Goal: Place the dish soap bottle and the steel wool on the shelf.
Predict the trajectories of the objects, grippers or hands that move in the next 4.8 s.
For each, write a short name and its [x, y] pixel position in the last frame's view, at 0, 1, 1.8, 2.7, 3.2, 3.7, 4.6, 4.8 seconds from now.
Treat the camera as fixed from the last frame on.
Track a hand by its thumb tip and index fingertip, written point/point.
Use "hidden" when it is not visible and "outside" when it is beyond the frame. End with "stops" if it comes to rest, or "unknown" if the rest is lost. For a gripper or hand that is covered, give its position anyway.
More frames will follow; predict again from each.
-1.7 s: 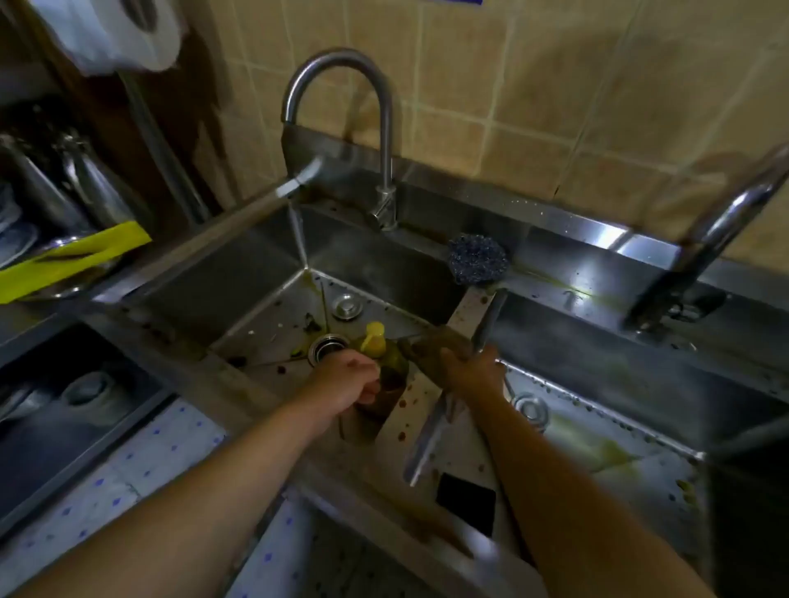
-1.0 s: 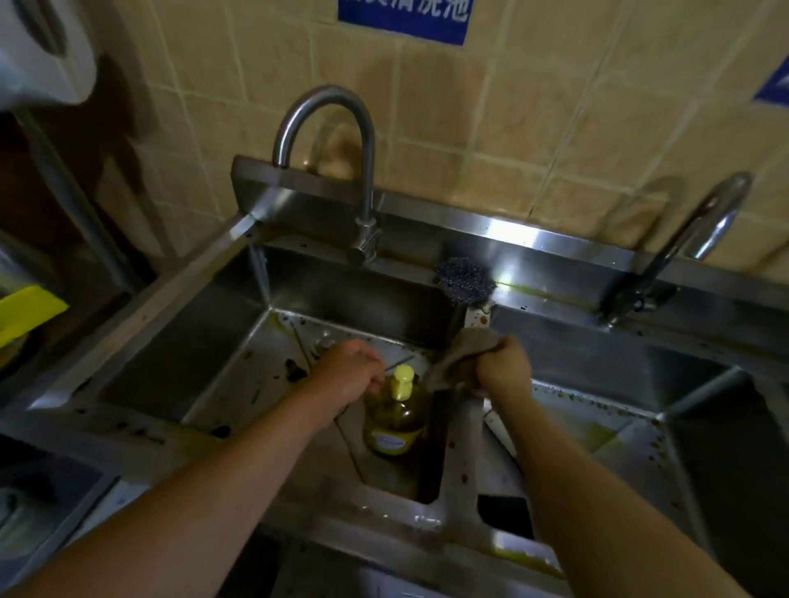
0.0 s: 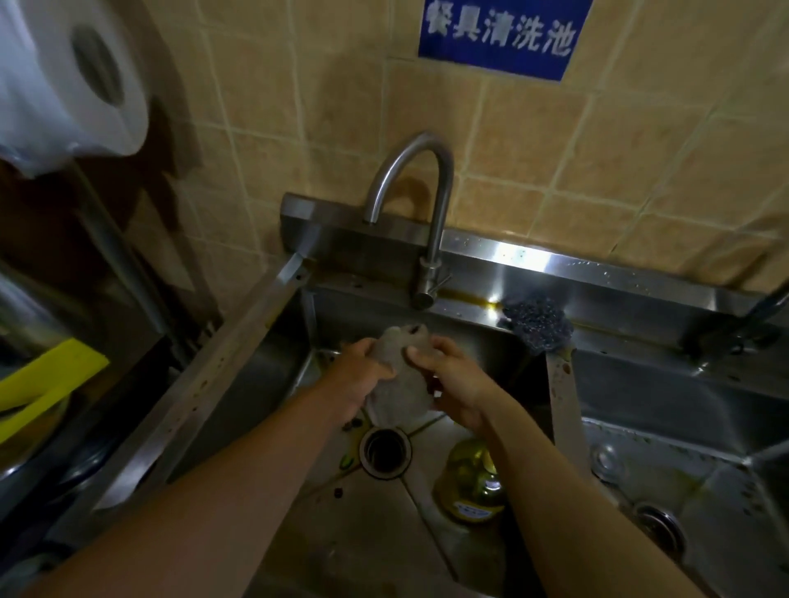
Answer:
grey dishcloth: [399, 376] [409, 388] [417, 383] [419, 405] [416, 381] [379, 436] [346, 416] [356, 449]
round metal drain stopper: [379, 389] [379, 389] [386, 389] [386, 407] [365, 389] [355, 391] [326, 378] [321, 380]
left hand: [396, 368]/[394, 346] [339, 381]/[342, 361] [386, 408]/[388, 365] [385, 439]/[392, 392] [366, 416]/[369, 373] [353, 420]/[360, 373] [326, 405]/[333, 359] [321, 409]/[328, 359]
right hand: [402, 353]/[412, 344] [421, 379]/[425, 370] [404, 390]/[431, 369] [436, 402]/[436, 389] [405, 383]/[429, 372] [373, 439]/[377, 416] [341, 392]/[347, 400] [354, 436]/[358, 432]

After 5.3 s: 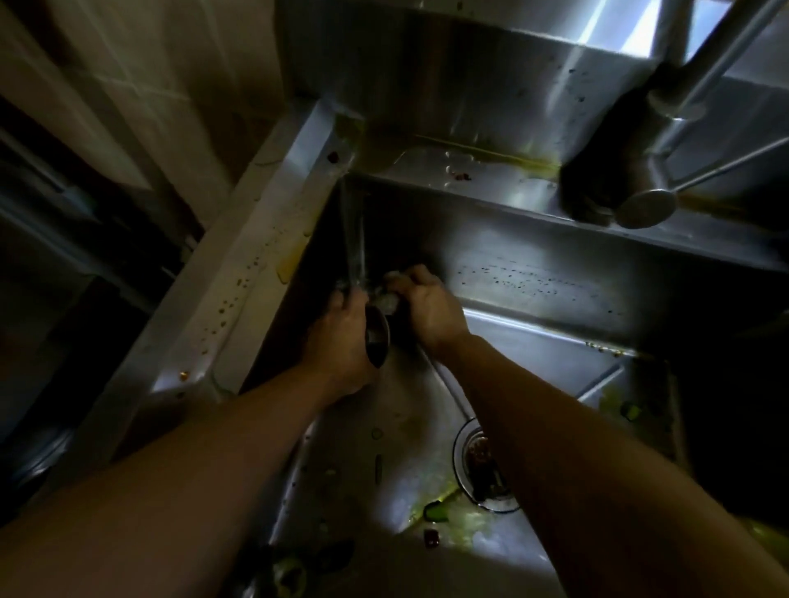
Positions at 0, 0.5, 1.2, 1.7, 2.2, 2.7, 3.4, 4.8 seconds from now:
grey dishcloth: [394, 306] [436, 394] [538, 379] [541, 372] [452, 340] [361, 304] [436, 430] [341, 443]
round metal drain stopper: [375, 335] [403, 353] [488, 356] [499, 366] stops
left hand: [376, 372]/[363, 292] [402, 386]/[390, 310] [476, 391]/[474, 318] [472, 381]/[469, 306] [400, 354]/[411, 250] [340, 334]/[299, 221] [337, 356]/[303, 236] [269, 472]/[204, 355]
right hand: [397, 300]/[387, 280] [431, 405]/[423, 379] [540, 385]/[544, 356] [542, 377]/[540, 355] [455, 349]/[460, 320] [370, 304]/[365, 288] [426, 438]/[430, 403] [328, 445]/[337, 404]

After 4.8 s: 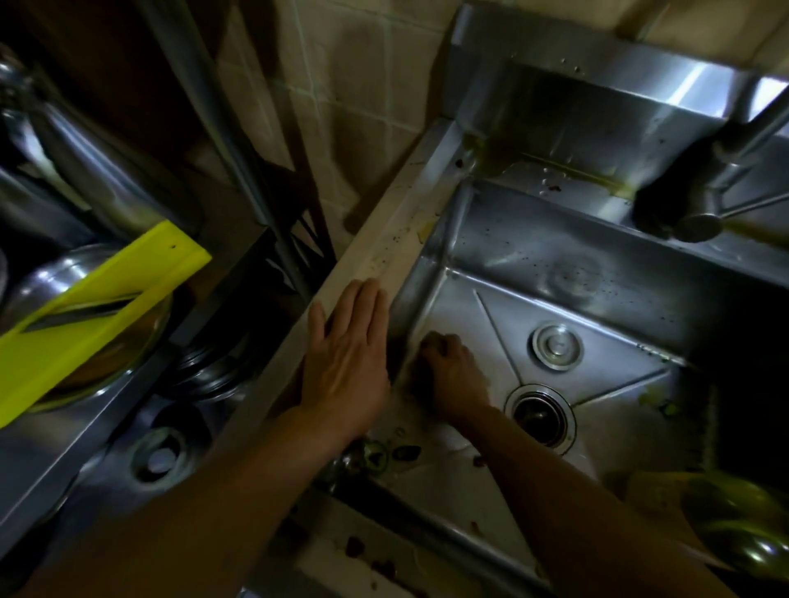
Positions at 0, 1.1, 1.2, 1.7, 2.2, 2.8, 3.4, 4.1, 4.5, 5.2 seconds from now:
grey dishcloth: [423, 372] [463, 410] [439, 407] [386, 409] [486, 427] [383, 453] [493, 442] [478, 456] [507, 450] [510, 455]
left hand: [396, 359]/[382, 273] [382, 397]/[367, 305] [376, 409]/[353, 320] [363, 425]/[346, 336] [367, 426]/[346, 334] [357, 429]/[344, 342] [376, 429]/[344, 336] [388, 439]/[346, 354] [393, 434]/[349, 351] [491, 462]/[483, 414]
right hand: [415, 370]/[423, 345] [464, 402]/[467, 367] [433, 404]/[438, 377] [382, 438]/[372, 394] [478, 414]/[488, 387] [369, 470]/[355, 440] [499, 421]/[491, 403] [501, 523]/[485, 490] [522, 479]/[495, 442] [520, 504]/[505, 483]

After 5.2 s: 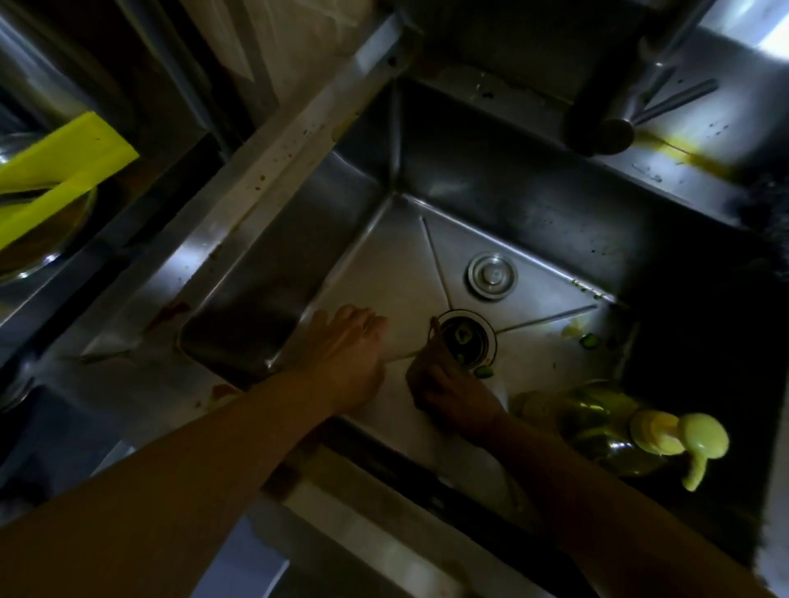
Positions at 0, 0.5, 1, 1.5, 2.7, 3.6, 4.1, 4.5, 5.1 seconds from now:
grey dishcloth: [425, 370] [441, 361] [457, 404] [467, 386] [487, 418] stops
yellow dish soap pump bottle: [598, 425] [598, 425] [598, 425] [598, 425] [585, 437] [597, 411] [644, 334] [644, 305] [642, 325]
steel wool scrubber: [777, 216] [777, 216] [777, 216] [777, 216] [777, 216] [777, 216] [777, 216] [780, 211] outside
left hand: [385, 361]/[386, 320] [415, 344]/[425, 310] [433, 345]/[449, 312] [443, 336]/[465, 307] [671, 472]/[755, 416] [734, 417]/[730, 390] outside outside outside
right hand: [429, 414]/[421, 396] [438, 364]/[435, 331] [454, 417]/[449, 385] [476, 390]/[489, 347] outside outside outside [742, 289]/outside outside

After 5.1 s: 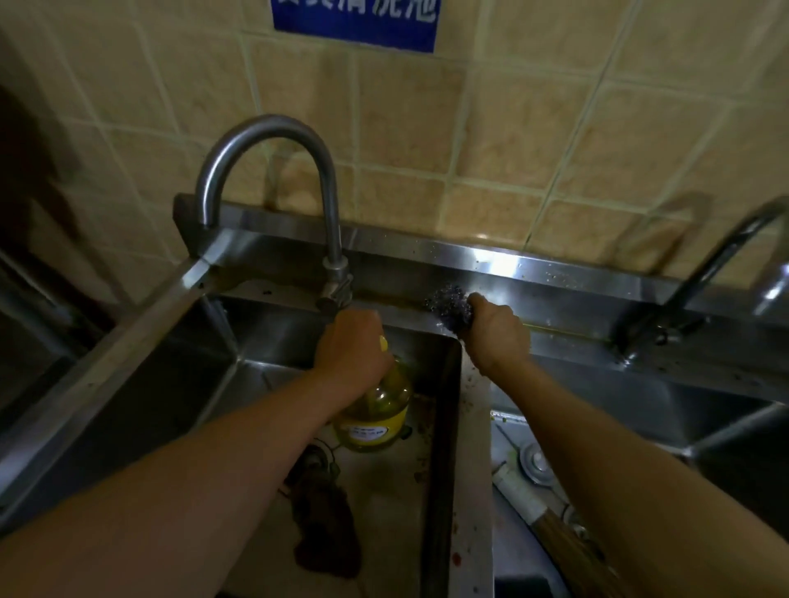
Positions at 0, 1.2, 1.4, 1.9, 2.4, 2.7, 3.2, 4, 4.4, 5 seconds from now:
yellow dish soap pump bottle: [372, 407] [400, 451] [396, 456] [388, 450] [287, 443] [127, 458] outside outside outside outside
steel wool scrubber: [451, 309] [537, 447] [532, 438] [512, 397] [373, 350] [191, 332] outside outside outside outside
left hand: [392, 351]/[380, 334] [435, 403]/[419, 378] [434, 411]/[416, 381] [419, 396]/[396, 370] [281, 355]/[251, 339] [41, 338]/outside outside unknown
right hand: [469, 322]/[469, 303] [549, 462]/[549, 462] [542, 458]/[542, 442] [520, 411]/[521, 385] [390, 354]/[386, 331] [229, 323]/[235, 310] outside outside outside outside

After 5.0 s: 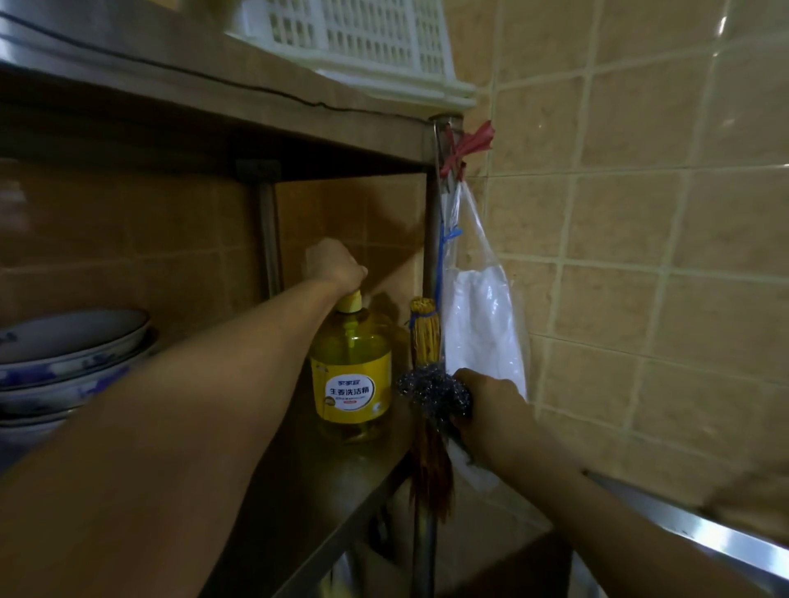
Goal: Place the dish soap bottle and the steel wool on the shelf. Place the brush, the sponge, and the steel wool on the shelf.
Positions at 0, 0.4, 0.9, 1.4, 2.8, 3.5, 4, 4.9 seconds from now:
steel wool scrubber: [435, 393] [437, 405] [345, 419] [275, 449] [338, 546] hidden hidden hidden
left hand: [365, 264]/[356, 266] [361, 263]/[351, 265] [305, 328]/[286, 309] [247, 404]/[241, 381] outside outside outside outside
right hand: [450, 399]/[445, 390] [455, 411]/[454, 406] [356, 421]/[358, 387] [318, 446]/[302, 416] outside outside outside outside

